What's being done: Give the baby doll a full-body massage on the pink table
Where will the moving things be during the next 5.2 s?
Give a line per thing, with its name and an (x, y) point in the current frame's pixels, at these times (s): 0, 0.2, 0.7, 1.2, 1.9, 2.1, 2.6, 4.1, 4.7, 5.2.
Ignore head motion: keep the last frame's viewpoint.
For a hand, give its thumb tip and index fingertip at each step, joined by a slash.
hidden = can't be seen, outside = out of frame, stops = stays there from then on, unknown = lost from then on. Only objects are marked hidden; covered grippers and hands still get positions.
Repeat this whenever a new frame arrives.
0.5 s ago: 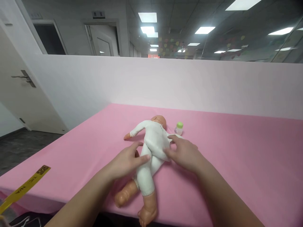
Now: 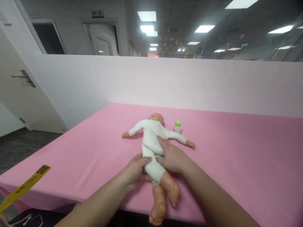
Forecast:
left hand: (153, 157)/(155, 156) (148, 155)/(148, 156) (144, 154)/(144, 157) (150, 150)/(150, 146) (149, 154)/(150, 154) (149, 151)/(154, 145) (152, 156)/(154, 154) (147, 148)/(151, 148) (152, 144)/(157, 140) (151, 144)/(157, 132)

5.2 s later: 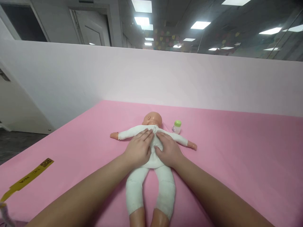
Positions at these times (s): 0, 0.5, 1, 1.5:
left hand: (148, 147)/(155, 133) (147, 148)/(154, 133) (147, 148)/(152, 131) (144, 135)/(142, 137)

